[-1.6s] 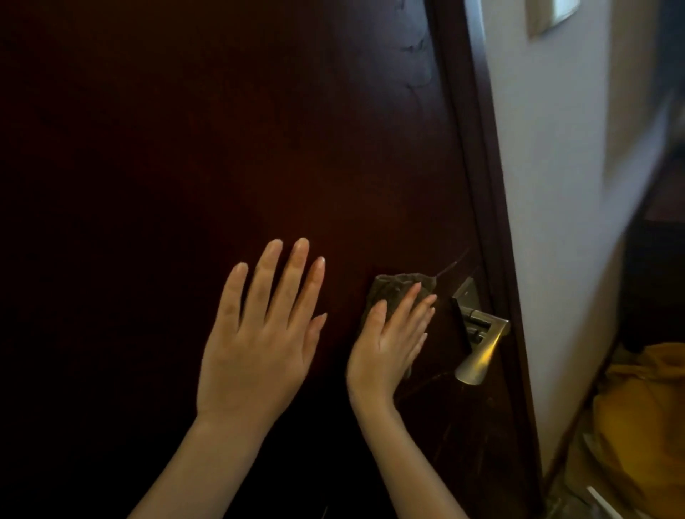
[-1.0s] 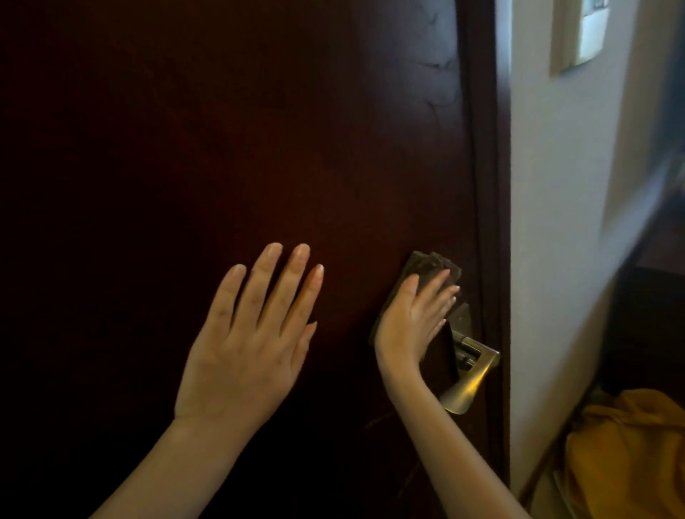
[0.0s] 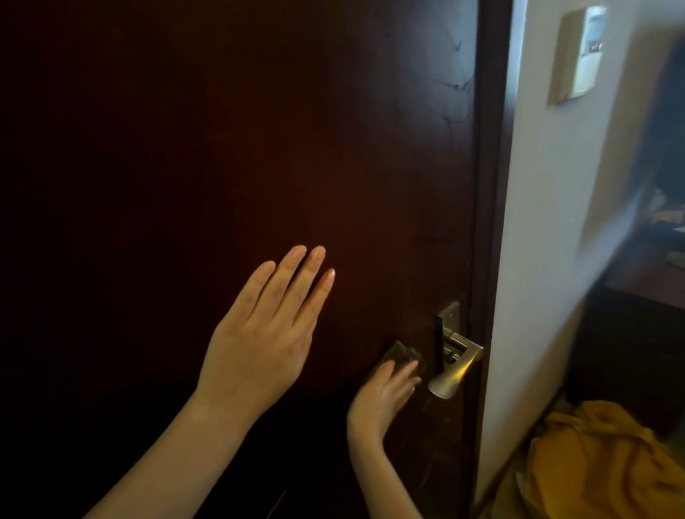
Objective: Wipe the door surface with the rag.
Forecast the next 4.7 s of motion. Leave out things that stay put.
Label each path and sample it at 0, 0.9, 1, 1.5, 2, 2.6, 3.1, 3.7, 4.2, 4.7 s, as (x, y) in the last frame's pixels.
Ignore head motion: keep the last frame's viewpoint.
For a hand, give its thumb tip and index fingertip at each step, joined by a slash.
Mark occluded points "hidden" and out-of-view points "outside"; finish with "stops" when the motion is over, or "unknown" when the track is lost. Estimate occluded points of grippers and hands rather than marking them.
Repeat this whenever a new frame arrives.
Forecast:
dark olive-brown rag: (394, 371) (391, 392) (392, 399) (381, 377) (415, 411) (406, 406) (405, 423) (386, 422) (346, 443) (338, 454)
left hand: (311, 311)/(322, 263) (304, 356)/(303, 296) (303, 389)/(303, 327) (295, 451)/(278, 405) (291, 438)/(270, 398) (292, 442)/(268, 400) (272, 517)/(250, 482) outside/(237, 512) outside/(237, 513) outside/(236, 511)
right hand: (390, 376)/(411, 368) (375, 401)/(404, 356) (378, 408)/(407, 358) (355, 386)/(376, 338) (396, 419)/(406, 385) (385, 414)/(396, 381) (384, 428)/(399, 401) (366, 437)/(382, 387) (326, 459)/(327, 424) (319, 467)/(318, 440)

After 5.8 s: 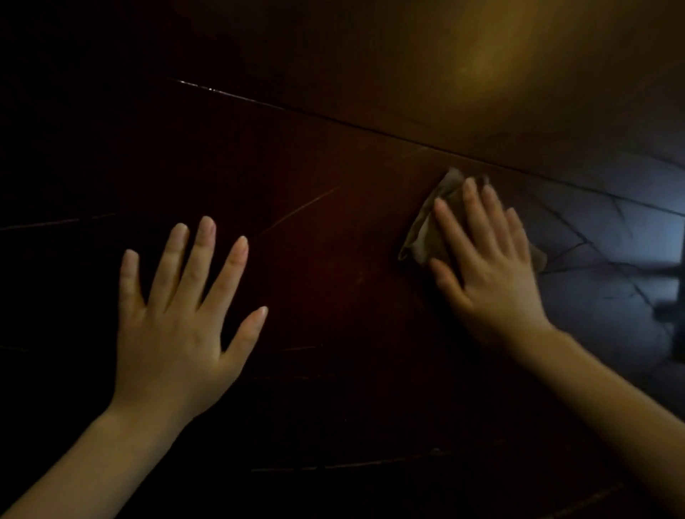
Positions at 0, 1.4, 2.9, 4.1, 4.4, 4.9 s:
dark olive-brown rag: (466, 230) (379, 201) (387, 233) (288, 209) (211, 274) (166, 281)
left hand: (261, 302)/(233, 236) (261, 300)/(234, 236) (154, 229)/(103, 160) (109, 213)/(58, 139) (53, 168)/(55, 120) (211, 261)/(192, 209)
right hand: (428, 256)/(439, 195) (341, 226)/(342, 166) (342, 261)/(347, 200) (236, 242)/(248, 176) (156, 315)/(157, 233) (260, 243)/(264, 190)

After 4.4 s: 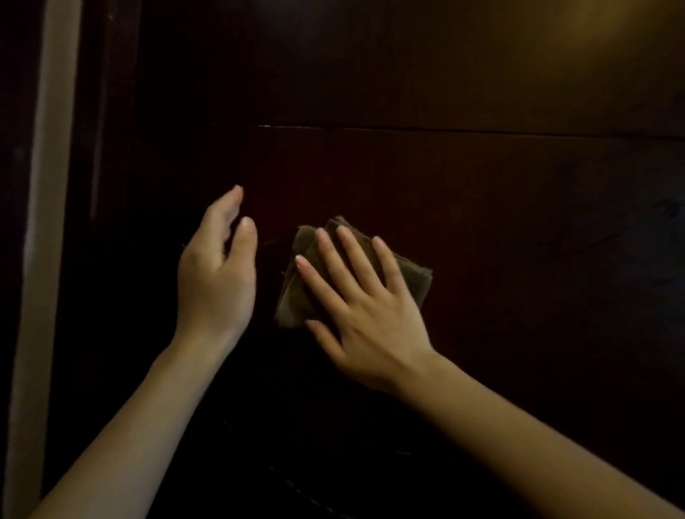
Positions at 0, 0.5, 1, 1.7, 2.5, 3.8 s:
dark olive-brown rag: (349, 282) (319, 290) (289, 330) (219, 306) (235, 336) (321, 514)
left hand: (248, 214)/(243, 179) (352, 272)/(331, 230) (334, 322)/(308, 272) (249, 270)/(205, 237) (268, 307)/(234, 266) (366, 507)/(355, 442)
right hand: (312, 318)/(307, 252) (389, 253)/(386, 206) (380, 266)/(389, 203) (382, 262)/(390, 199) (381, 263)/(388, 200) (398, 304)/(395, 244)

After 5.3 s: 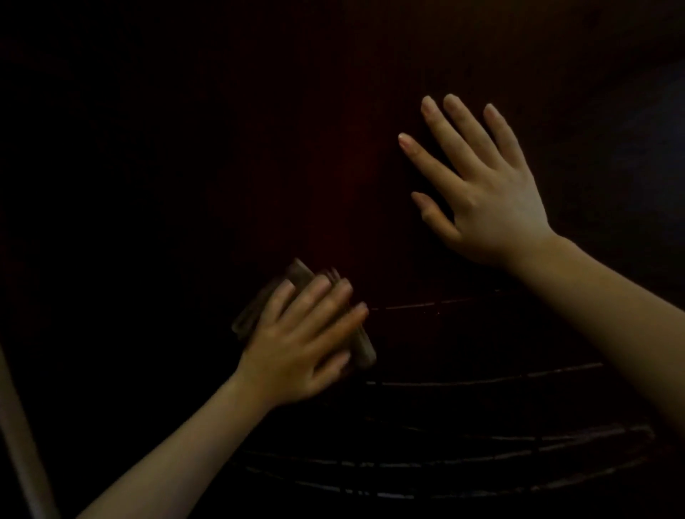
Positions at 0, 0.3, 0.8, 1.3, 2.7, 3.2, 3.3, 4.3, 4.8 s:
dark olive-brown rag: (305, 321) (339, 375) (355, 376) (384, 377) (399, 389) (436, 360) (439, 337) outside outside
left hand: (348, 340)/(360, 295) (372, 401)/(397, 362) (383, 408)/(420, 371) (412, 414)/(449, 378) (484, 414)/(514, 376) (537, 394)/(576, 347) (544, 370)/(581, 323) (484, 278)/(503, 223) (486, 287)/(500, 242)
right hand: (413, 185)/(407, 124) (413, 186)/(407, 125) (422, 193)/(411, 132) (483, 188)/(485, 121) (598, 203)/(601, 136) (598, 206)/(605, 135) (600, 205)/(606, 136) (507, 300)/(549, 254) (527, 332)/(554, 283)

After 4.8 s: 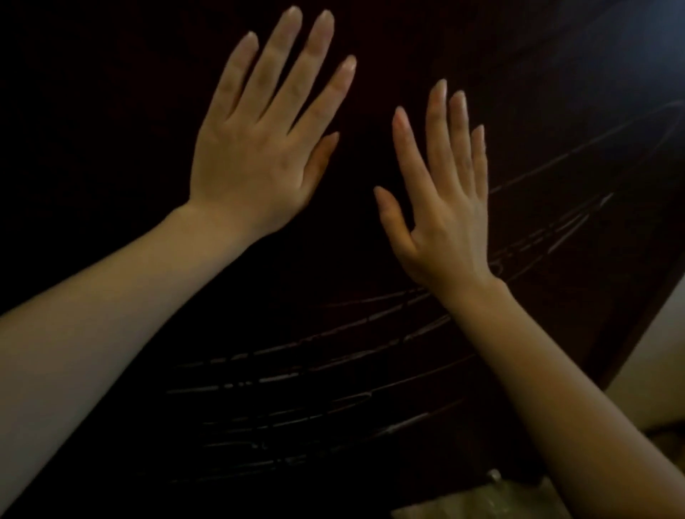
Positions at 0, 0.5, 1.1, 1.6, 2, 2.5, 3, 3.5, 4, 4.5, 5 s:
dark olive-brown rag: outside outside outside outside outside (372, 501) (421, 307) (467, 155) (487, 107) (517, 141) (544, 151)

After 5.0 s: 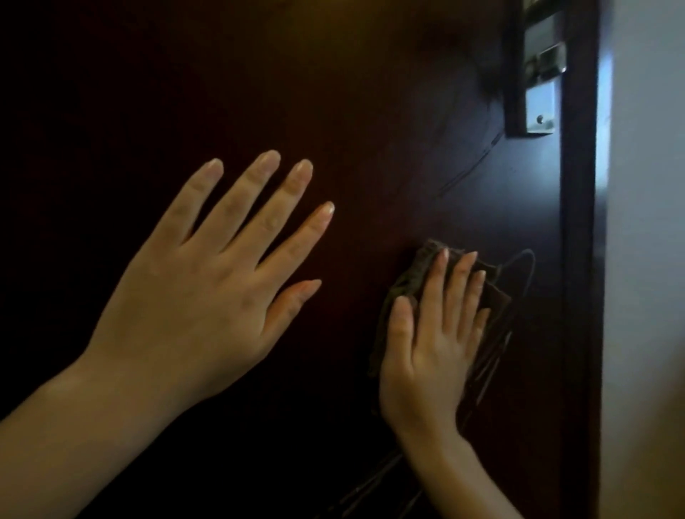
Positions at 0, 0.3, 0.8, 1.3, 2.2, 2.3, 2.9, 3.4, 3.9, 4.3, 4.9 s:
dark olive-brown rag: (437, 312) (418, 316) (424, 292) (520, 285) (536, 302) (525, 314) (486, 385) (470, 413) (457, 446) (357, 507) (340, 515)
left hand: (312, 275)/(315, 195) (311, 276)/(316, 194) (332, 273)/(326, 196) (400, 276)/(393, 193) (406, 279)/(398, 191) (407, 279)/(399, 194) (415, 283)/(410, 192) (375, 304)/(378, 232) (333, 356)/(342, 282) (257, 420)/(275, 343) (197, 455)/(227, 373)
right hand: (403, 294)/(447, 248) (369, 331)/(397, 262) (379, 293)/(421, 236) (508, 254)/(546, 225) (538, 266)/(565, 247) (526, 277)/(559, 260) (475, 353)/(516, 329) (472, 381)/(512, 352) (453, 413)/(494, 380) (325, 470)/(387, 420) (302, 514)/(325, 438)

